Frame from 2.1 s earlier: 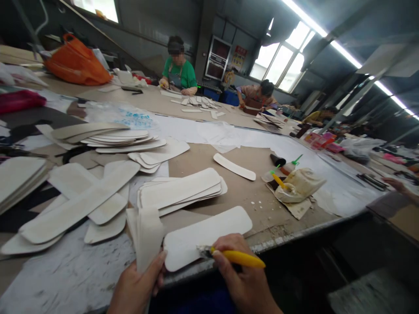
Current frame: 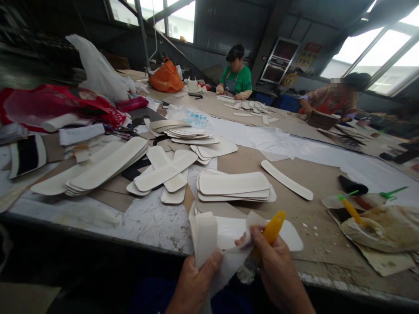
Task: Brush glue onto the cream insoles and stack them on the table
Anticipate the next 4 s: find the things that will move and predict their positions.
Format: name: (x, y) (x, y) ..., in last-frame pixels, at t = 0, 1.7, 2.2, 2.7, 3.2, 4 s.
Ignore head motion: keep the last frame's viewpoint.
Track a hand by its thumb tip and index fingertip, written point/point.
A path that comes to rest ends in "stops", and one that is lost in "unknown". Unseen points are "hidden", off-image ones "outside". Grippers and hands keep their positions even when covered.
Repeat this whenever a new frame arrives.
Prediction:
yellow-handled glue brush: (263, 244) (270, 230) (285, 227) (283, 225) (312, 241) (311, 239)
bunch of thin white strips: (204, 242) (205, 220) (207, 223) (208, 222) (207, 223) (187, 212)
cream insole: (249, 235) (249, 235) (249, 235) (249, 235) (259, 239) (246, 222)
thin white strip: (234, 257) (243, 238) (251, 237) (249, 238) (252, 238) (242, 222)
left hand: (222, 247)/(220, 262) (220, 232)/(211, 244) (222, 235)/(209, 254) (222, 237)/(205, 259) (222, 237)/(206, 261) (205, 218)/(191, 237)
right hand: (252, 229)/(249, 237) (266, 237)/(271, 241) (283, 231)/(289, 234) (281, 230)/(288, 232) (293, 233)/(298, 241) (295, 219)/(296, 235)

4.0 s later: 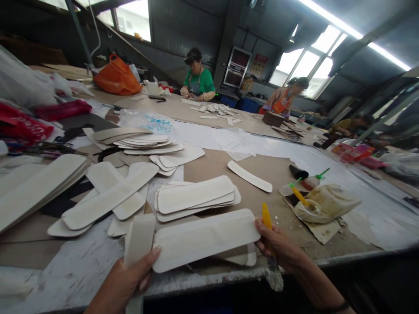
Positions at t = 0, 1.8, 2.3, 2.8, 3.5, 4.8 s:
yellow-handled glue brush: (269, 235) (250, 186) (253, 181) (245, 174) (239, 177) (258, 202)
bunch of thin white strips: (139, 244) hidden hidden hidden (145, 189) (150, 186)
cream insole: (206, 240) (194, 195) (204, 192) (198, 193) stops
thin white strip: (206, 236) (194, 196) (201, 191) (197, 192) stops
right hand: (255, 220)/(258, 234) (234, 178)/(234, 184) (237, 174)/(240, 180) (231, 174)/(238, 181) (228, 175)/(234, 182) (254, 202)/(252, 208)

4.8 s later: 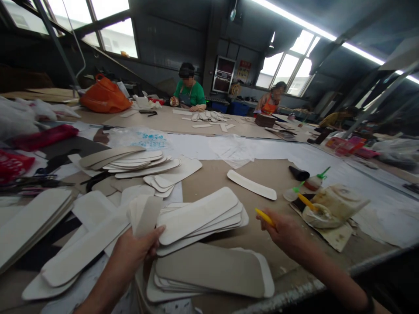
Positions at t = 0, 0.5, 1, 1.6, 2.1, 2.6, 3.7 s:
yellow-handled glue brush: (266, 218) (266, 266) (238, 274) (235, 270) (232, 253) (248, 290) (254, 248)
bunch of thin white strips: (145, 218) (141, 258) (140, 286) (146, 288) (150, 285) (131, 292) hidden
cream insole: (209, 269) (210, 263) (204, 263) (206, 261) (218, 267) (216, 256) (208, 266)
left hand: (166, 224)/(156, 236) (161, 273)/(153, 278) (165, 296)/outside (166, 307)/(160, 296) (166, 306)/(161, 294) (153, 294)/(146, 310) unknown
right hand: (262, 219)/(260, 225) (258, 265)/(260, 274) (244, 290)/(232, 260) (241, 276)/(231, 259) (238, 272)/(236, 257) (254, 263)/(247, 271) (248, 269)/(248, 249)

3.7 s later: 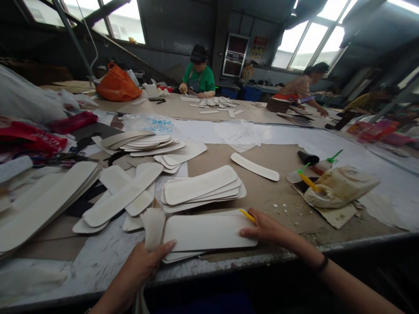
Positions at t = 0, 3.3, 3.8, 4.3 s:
yellow-handled glue brush: (249, 217) hidden (373, 206) (290, 225)
cream insole: (209, 231) (227, 231) stops

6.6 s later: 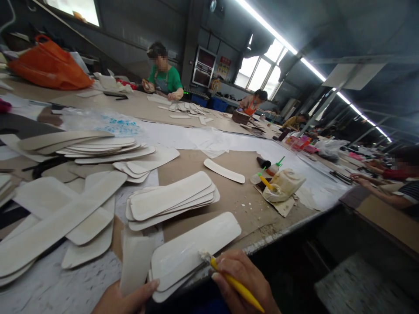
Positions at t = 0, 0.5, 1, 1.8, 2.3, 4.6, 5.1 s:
yellow-handled glue brush: (229, 277) (229, 259) (233, 255) (205, 273) (214, 237) (226, 224) (249, 217)
bunch of thin white strips: hidden (136, 264) (144, 270) (160, 282) outside hidden hidden
thin white strip: hidden hidden hidden (190, 262) (205, 257) (192, 253) (196, 248)
right hand: (222, 278)/(214, 274) (223, 257)/(219, 255) (223, 247)/(220, 258) (191, 260)/(191, 263) (201, 249)/(215, 251) (231, 226)/(228, 227) (247, 218)/(245, 219)

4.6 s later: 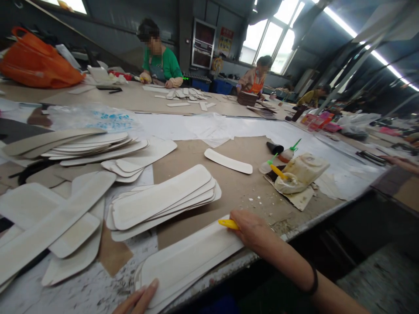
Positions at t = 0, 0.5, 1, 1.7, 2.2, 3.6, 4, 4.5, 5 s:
yellow-handled glue brush: (230, 224) (258, 216) (267, 227) (276, 233) (264, 253) (268, 256) (263, 244) (249, 247) (252, 254)
bunch of thin white strips: hidden hidden outside outside outside outside (75, 310) outside outside
cream insole: (191, 262) (191, 262) (198, 255) (198, 251) (175, 282) (187, 278) (190, 270) (187, 302) outside
thin white strip: (191, 259) (194, 255) (198, 249) (200, 242) (178, 274) (187, 272) (190, 265) (188, 288) (183, 299)
right hand: (237, 227)/(233, 227) (256, 217)/(253, 218) (249, 226)/(255, 231) (253, 217)/(257, 227) (238, 238)/(245, 244) (251, 238)/(253, 247) (245, 228)/(250, 243) (234, 269)/(244, 271) (238, 278)/(253, 272)

